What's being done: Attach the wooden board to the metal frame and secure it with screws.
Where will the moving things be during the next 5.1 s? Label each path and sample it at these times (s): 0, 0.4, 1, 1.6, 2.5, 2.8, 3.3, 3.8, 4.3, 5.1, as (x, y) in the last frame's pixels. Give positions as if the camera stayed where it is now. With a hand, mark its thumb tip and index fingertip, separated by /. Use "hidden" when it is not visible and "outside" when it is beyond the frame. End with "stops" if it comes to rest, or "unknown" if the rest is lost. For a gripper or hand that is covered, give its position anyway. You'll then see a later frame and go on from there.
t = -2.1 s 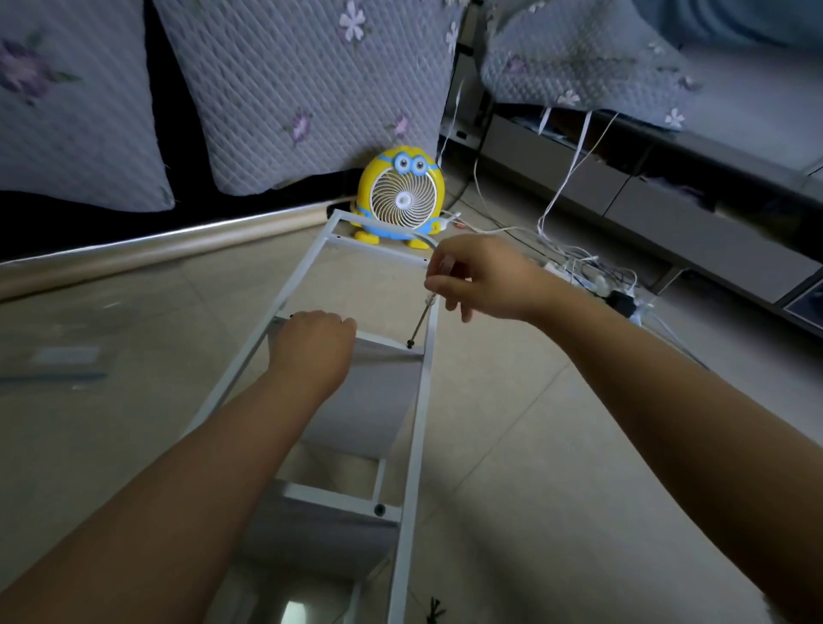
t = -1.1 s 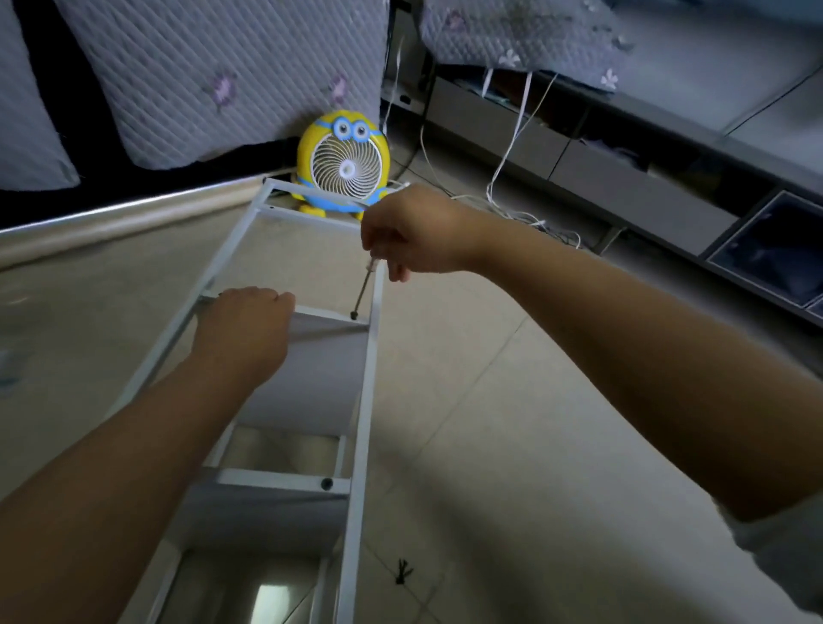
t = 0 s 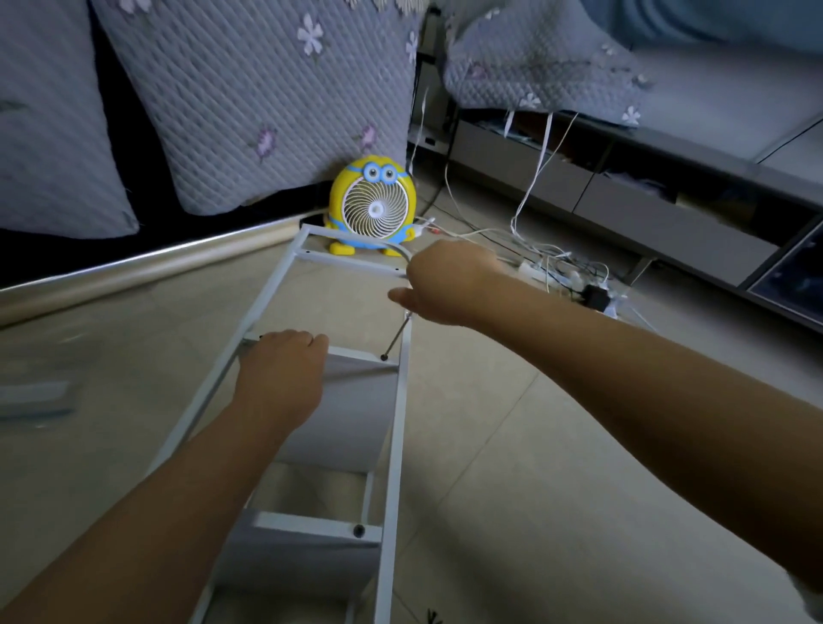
white metal shelf frame with boards: (311, 528) (306, 525) (309, 525) (312, 524) (297, 526) (297, 529) (297, 532) (282, 520) (300, 513) (301, 518)
clear-handled screwdriver: (406, 319) (396, 315) (399, 323) (406, 323) (483, 582) (485, 588) (485, 588) hidden hidden hidden
black screw: hidden hidden hidden hidden hidden hidden outside (392, 318) (272, 323) (265, 329)
left hand: (308, 350)/(325, 330) (301, 354)/(316, 337) (303, 353)/(317, 332) (300, 366)/(314, 343) (367, 380)/(378, 345) (358, 378)/(378, 346) (369, 382)/(384, 357) (234, 337)/(228, 323) (223, 340)/(220, 368) (218, 338)/(218, 361)
right hand: (391, 280)/(411, 270) (375, 284)/(394, 270) (389, 303)/(394, 288) (403, 285)/(412, 288) (502, 612)/outside outside outside (402, 326)/(396, 319) (282, 308)/(273, 309) (259, 319)/(258, 315)

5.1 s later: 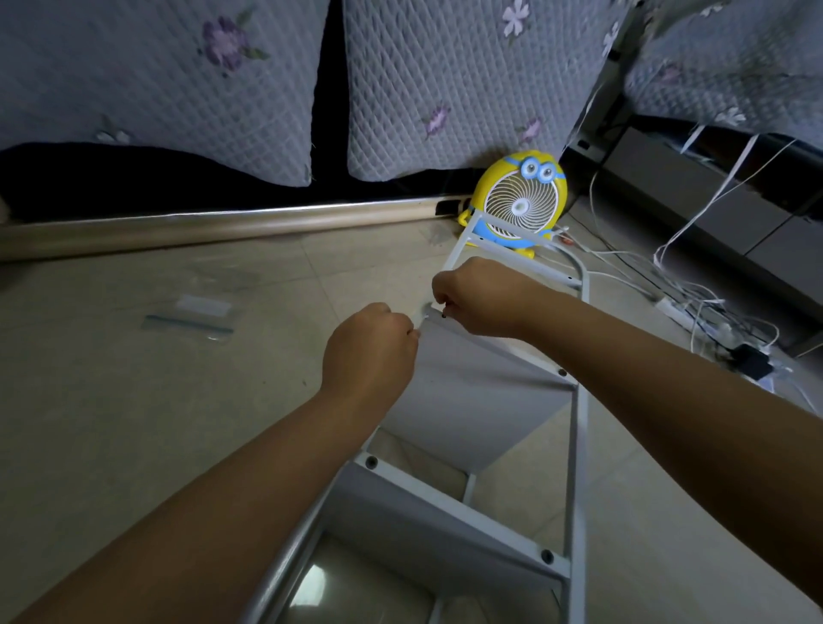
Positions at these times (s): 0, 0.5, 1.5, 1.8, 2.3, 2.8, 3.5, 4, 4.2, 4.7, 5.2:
white metal shelf frame with boards: (453, 512) (453, 510) (457, 510) (456, 506) (460, 511) (457, 513) (452, 516) (450, 517) (448, 516) (436, 514) (459, 518)
black screw: (442, 310) (437, 312) (425, 315) (433, 315) (445, 315) hidden hidden hidden hidden hidden (448, 311)
left hand: (409, 309)/(396, 330) (408, 309)/(397, 329) (409, 307)/(399, 320) (408, 309)/(401, 327) (409, 311)/(407, 319) (406, 313)/(394, 344) (405, 314)/(405, 322) (408, 318)/(406, 323) (406, 315)/(407, 316) (405, 321)/(397, 332) (576, 371)/(538, 349)
right hand: (442, 299)/(437, 295) (445, 302)/(440, 293) (439, 302)/(413, 300) (437, 300)/(433, 296) (452, 306)/(442, 306) (436, 302)/(427, 305) (442, 306)/(437, 298) (433, 305)/(450, 313) (443, 302)/(429, 294) (438, 300)/(453, 327) (647, 523)/(648, 537)

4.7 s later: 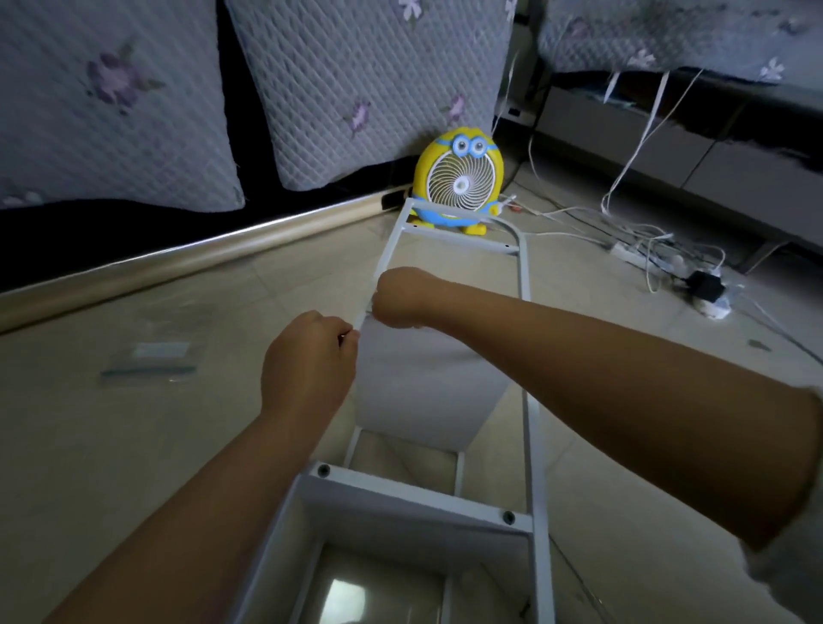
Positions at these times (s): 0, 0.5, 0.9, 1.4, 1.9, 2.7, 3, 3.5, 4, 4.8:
white metal shelf frame with boards: (411, 499) (431, 497) (431, 510) (427, 503) (411, 485) (423, 493) stops
clear-handled screwdriver: hidden (599, 582) (583, 583) (654, 360) (444, 274) (408, 255) (412, 259) (405, 256) (404, 255) (393, 255)
left hand: (346, 320)/(344, 333) (514, 333)/(482, 319) (546, 366)/(509, 336) (491, 330)/(451, 310) (359, 319)/(364, 302) (361, 320)/(383, 287) (365, 319)/(384, 279) (359, 319)/(383, 280) (357, 321)/(378, 280) (349, 323)/(349, 337)
right hand: (377, 294)/(397, 317) (621, 460)/(624, 472) (596, 610)/(597, 604) (640, 380)/(634, 385) (477, 232)/(465, 250) (431, 202)/(433, 206) (426, 205)/(432, 212) (425, 202)/(430, 214) (416, 200)/(424, 214) (391, 216)/(394, 204)

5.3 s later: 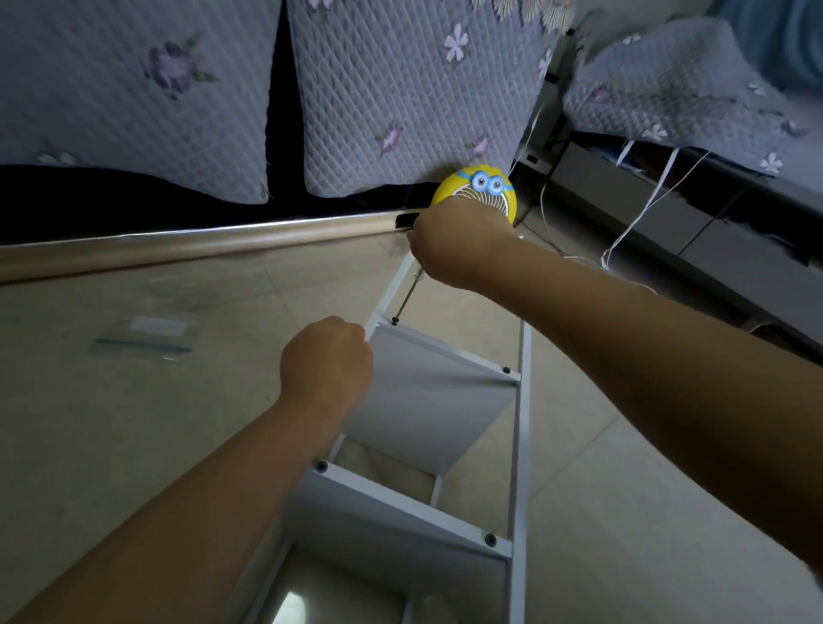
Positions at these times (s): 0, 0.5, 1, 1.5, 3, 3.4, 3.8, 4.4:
clear-handled screwdriver: (418, 278) (409, 285) (407, 270) (412, 289) (417, 299) (413, 288) (416, 295) (508, 281)
left hand: (359, 322)/(349, 339) (356, 327)/(354, 334) (364, 327)/(361, 328) (360, 328)/(359, 329) (355, 333)/(356, 327) (365, 331)/(364, 325) (359, 333)/(359, 331) (332, 378)/(339, 376)
right hand: (418, 225)/(423, 228) (403, 249)/(414, 240) (415, 251)/(407, 239) (400, 244)/(438, 258) (404, 285)/(434, 275) (398, 263)/(407, 262) (408, 267)/(423, 275) (499, 263)/(498, 286)

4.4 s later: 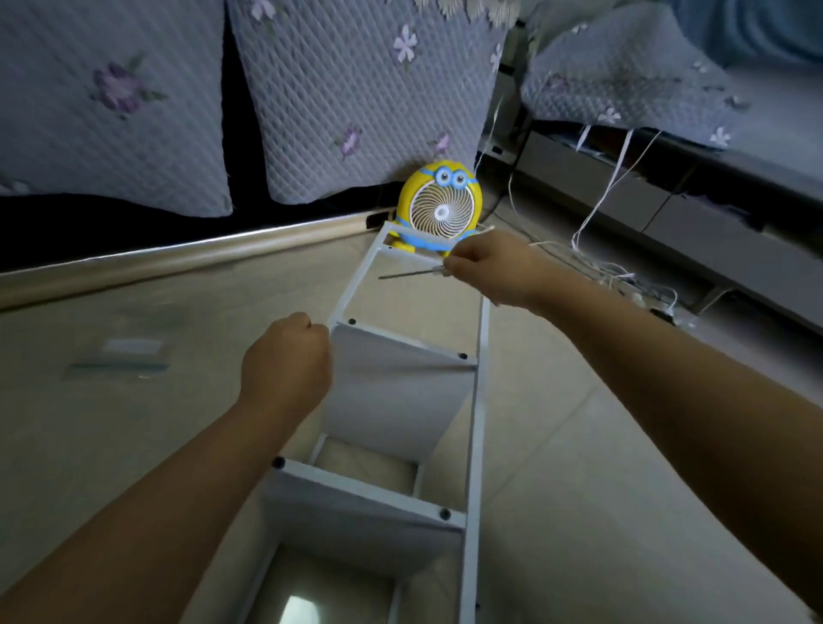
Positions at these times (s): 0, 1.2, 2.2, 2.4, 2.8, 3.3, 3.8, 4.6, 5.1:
white metal shelf frame with boards: (360, 493) (371, 512) (274, 502) (247, 498) (233, 479) (247, 505) (241, 444) (241, 432) (248, 435)
clear-handled screwdriver: (428, 272) (515, 544) hidden hidden (535, 579) stops
left hand: (298, 380)/(303, 377) (469, 398)/(468, 346) (258, 345)/(264, 280) (239, 369)/(225, 336) (340, 567)/(312, 527) (267, 505)/(253, 492) (239, 330)/(225, 323) (368, 371)/(364, 388) (404, 384)/(372, 350)
right hand: (444, 256)/(447, 278) (524, 543)/(525, 559) (439, 507)/(411, 448) (426, 500)/(410, 465) (410, 489)/(386, 454) (393, 424)/(372, 399) (379, 342)/(358, 327) (467, 386)/(443, 375) (535, 531)/(522, 515)

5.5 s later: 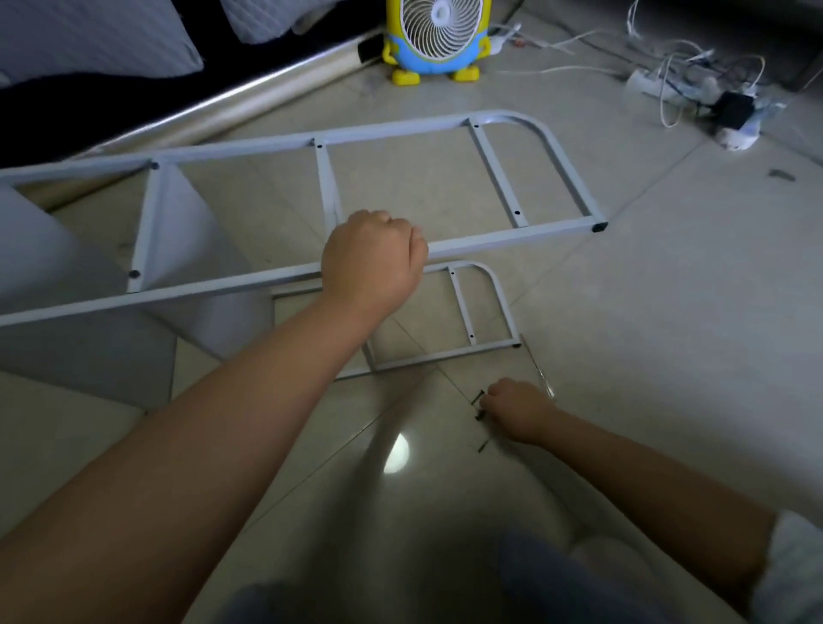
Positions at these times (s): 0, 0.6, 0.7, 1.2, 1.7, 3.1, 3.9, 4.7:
white metal shelf frame with boards: (225, 257) (223, 255) (219, 252) (217, 255) (200, 257) (206, 255) (204, 252) (246, 240)
black screw: (481, 414) (444, 316) (436, 294) (380, 146) (316, 130) hidden hidden (334, 138)
left hand: (412, 224)/(392, 259) (335, 221)/(321, 213) (334, 221)/(328, 230) (350, 225)/(332, 236) (354, 219)/(331, 236) (348, 227)/(346, 250) (356, 233)/(337, 261) (479, 252)/(452, 245)
right hand: (489, 404)/(483, 395) (460, 404)/(452, 396) (437, 374)/(433, 376) (393, 131)/(382, 120) (334, 121)/(325, 114) (328, 136)/(335, 122) (344, 141)/(353, 137) (621, 193)/(610, 195)

